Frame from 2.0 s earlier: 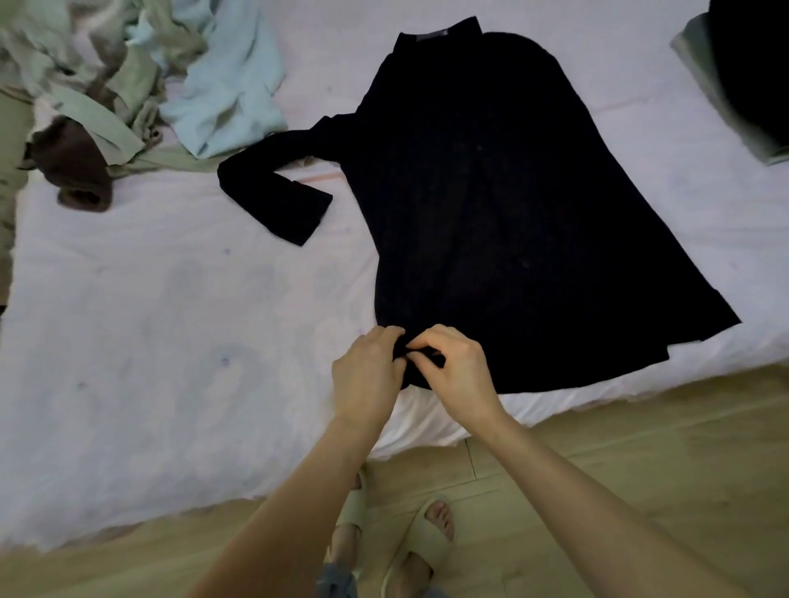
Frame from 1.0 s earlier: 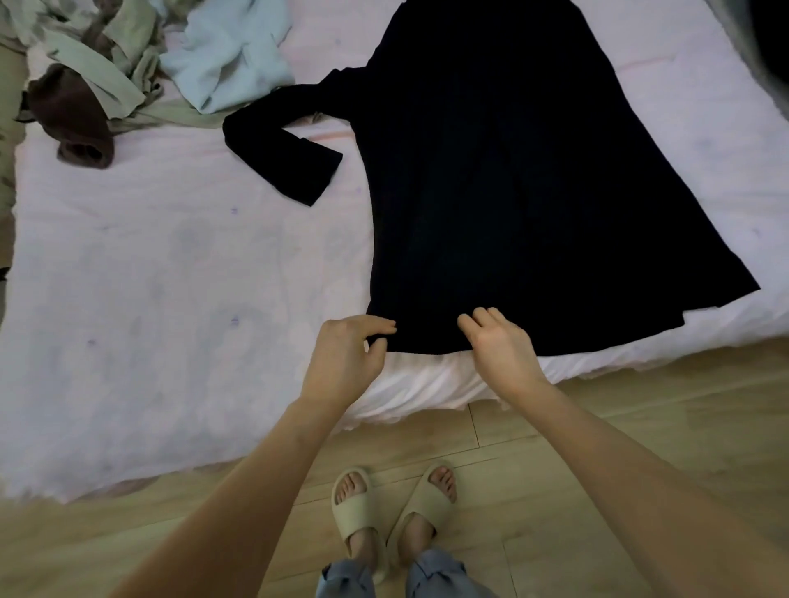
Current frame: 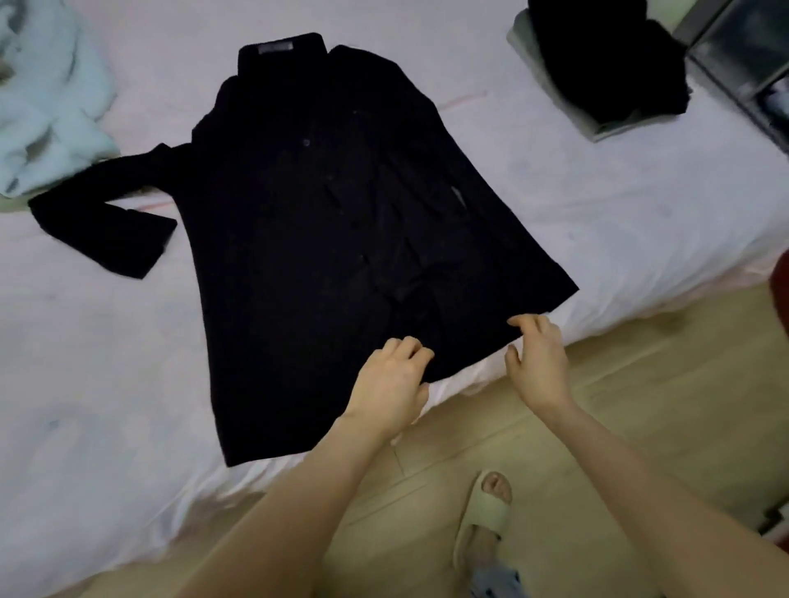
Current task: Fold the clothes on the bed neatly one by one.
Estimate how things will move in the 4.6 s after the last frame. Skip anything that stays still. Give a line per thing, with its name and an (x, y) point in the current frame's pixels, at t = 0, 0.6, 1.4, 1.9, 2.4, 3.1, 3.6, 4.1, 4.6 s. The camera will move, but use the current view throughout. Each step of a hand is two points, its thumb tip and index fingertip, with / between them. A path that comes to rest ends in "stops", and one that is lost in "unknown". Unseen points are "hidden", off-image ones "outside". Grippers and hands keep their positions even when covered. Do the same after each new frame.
black button-up shirt: (345, 222) (384, 215) (399, 210) (390, 215) (391, 217) (390, 205) (401, 215) (400, 225) (392, 225)
left hand: (424, 380)/(431, 348) (496, 325)/(497, 303) (476, 301)/(482, 294) (515, 313)/(518, 302) (441, 303)/(448, 286) (435, 407)/(447, 381) (475, 386)/(478, 382) (480, 379)/(487, 374) (374, 416)/(383, 365)
right hand: (512, 347)/(511, 323) (612, 203)/(615, 199) (503, 314)/(496, 296) (548, 306)/(541, 300) (563, 291)/(548, 285) (596, 302)/(577, 293) (602, 301)/(582, 300) (610, 330)/(584, 327) (433, 359)/(424, 348)

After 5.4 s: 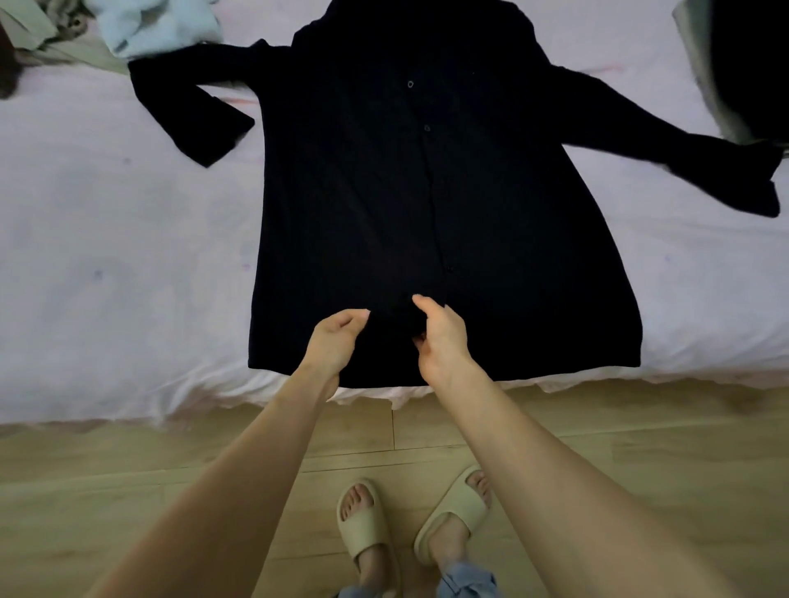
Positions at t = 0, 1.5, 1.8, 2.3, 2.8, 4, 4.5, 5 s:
black button-up shirt: (432, 183) (441, 183) (430, 180) (402, 189) (407, 166) (422, 130) (416, 141) (425, 123)
left hand: (367, 311)/(381, 315) (379, 341)/(399, 327) (272, 325)/(245, 320) (235, 351)/(236, 360) (299, 272)/(294, 248) (400, 18)/(404, 10) (405, 19)/(403, 13) outside
right hand: (410, 297)/(408, 295) (450, 375)/(447, 377) (381, 358)/(379, 339) (323, 374)/(297, 350) (368, 294)/(369, 298) (410, 11)/(411, 7) (413, 16)/(415, 15) (508, 13)/(517, 25)

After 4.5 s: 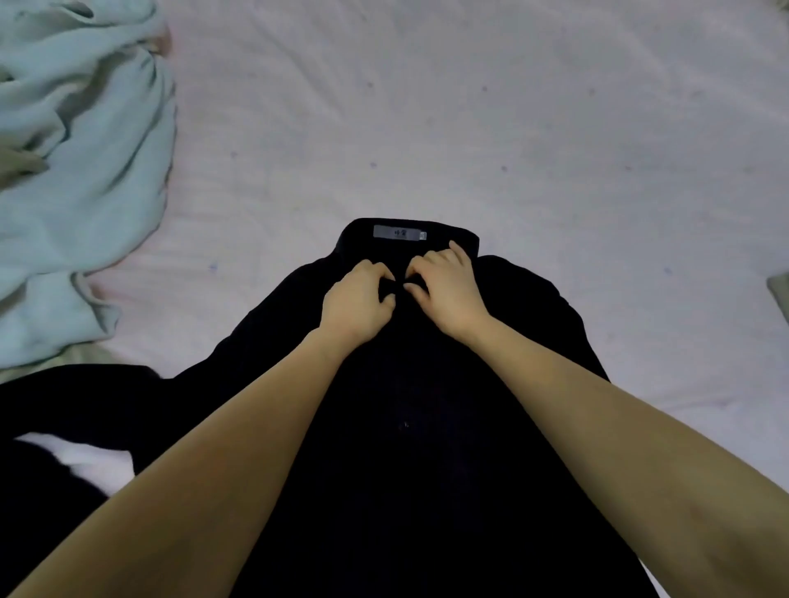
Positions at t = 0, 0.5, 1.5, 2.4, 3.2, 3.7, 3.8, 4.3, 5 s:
black button-up shirt: (401, 561) (417, 540) (441, 508) (386, 470) (384, 560) outside outside outside (395, 585)
left hand: (394, 289)/(392, 273) (460, 259)/(440, 246) (403, 215)/(398, 202) (265, 261)/(239, 289) (282, 295)/(280, 265) outside/(397, 559) outside outside/(547, 576) (605, 552)/(570, 423)
right hand: (406, 281)/(409, 274) (544, 294)/(555, 300) (520, 256)/(514, 247) (320, 240)/(332, 242) (387, 285)/(393, 257) outside outside outside/(701, 563) outside

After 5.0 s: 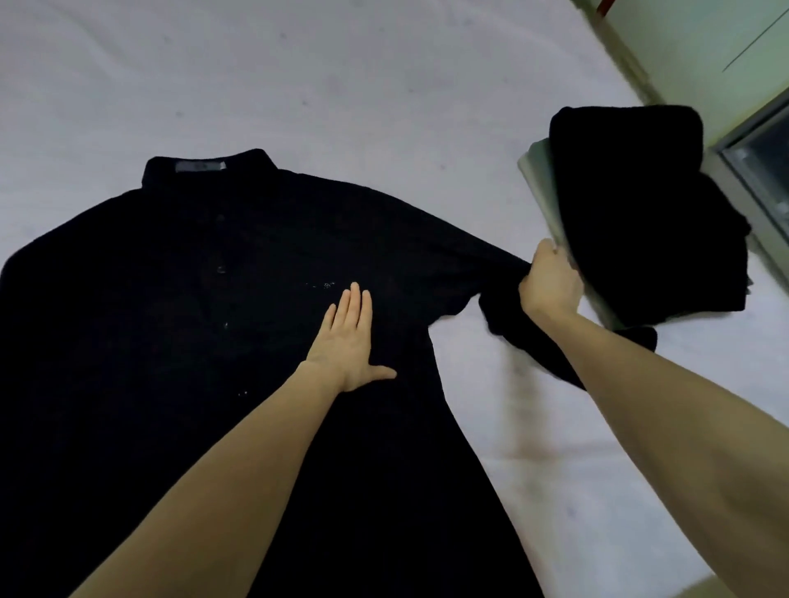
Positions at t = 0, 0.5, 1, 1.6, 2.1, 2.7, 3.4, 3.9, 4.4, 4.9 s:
black button-up shirt: (240, 432) (253, 431) (269, 425) (300, 421) (380, 388) (535, 254) (645, 286) (727, 274) (745, 263) (737, 256)
left hand: (398, 368)/(363, 287) (452, 371)/(423, 282) (446, 354)/(405, 261) (522, 286)/(506, 244) (727, 295)/(693, 292) outside outside outside outside outside
right hand: (545, 275)/(546, 258) (512, 265)/(510, 247) (483, 221)/(481, 223) (642, 342)/(657, 341) (742, 313)/(749, 319) outside outside outside outside outside

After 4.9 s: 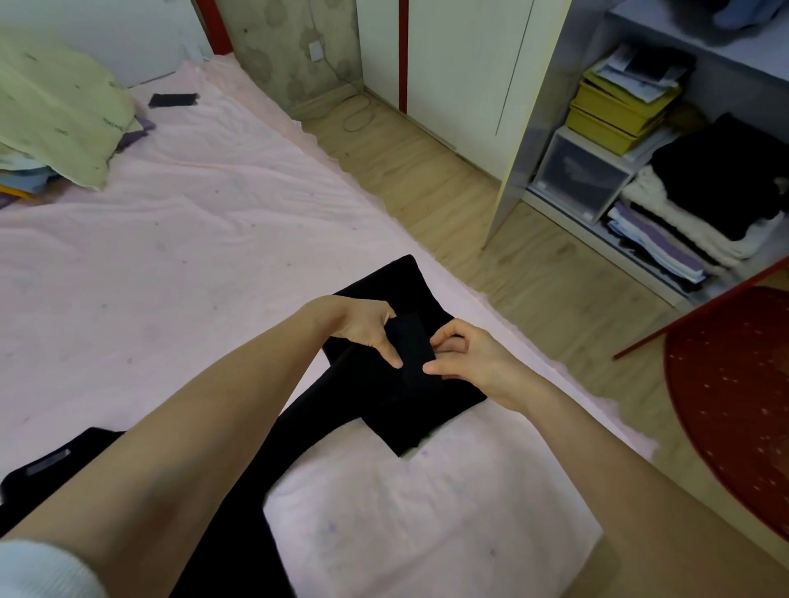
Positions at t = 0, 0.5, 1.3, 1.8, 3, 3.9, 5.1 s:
black button-up shirt: (222, 573) (215, 580) outside outside outside outside outside
left hand: (400, 367)/(408, 359) (391, 371)/(401, 356) (384, 314)/(388, 353) outside/(39, 507) outside (194, 454)/(185, 451) (183, 487)/(165, 466)
right hand: (423, 367)/(428, 346) (418, 363)/(412, 355) (376, 356)/(370, 344) (77, 523)/(64, 465) outside (198, 421)/(201, 425) (228, 473)/(221, 466)

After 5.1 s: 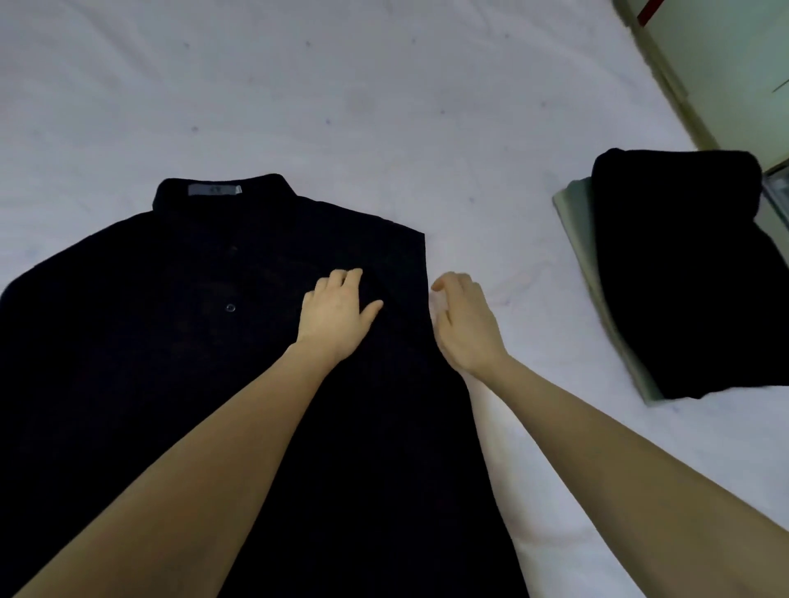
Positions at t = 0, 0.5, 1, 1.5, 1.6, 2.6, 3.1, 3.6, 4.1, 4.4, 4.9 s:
black button-up shirt: (290, 475) (306, 448) (303, 437) (307, 435) (310, 436) (227, 478) (178, 526) (167, 535) (50, 572) outside outside
left hand: (379, 296)/(357, 261) (403, 273)/(382, 263) (374, 261)/(342, 225) (357, 268)/(341, 253) (346, 271)/(334, 258) (84, 478)/(80, 474) outside outside outside outside outside
right hand: (447, 306)/(434, 294) (418, 224)/(410, 221) (377, 211)/(378, 214) (419, 242)/(397, 250) (404, 241)/(404, 247) (135, 475)/(158, 413) (68, 542)/(85, 474) (9, 537)/(46, 478) outside outside outside

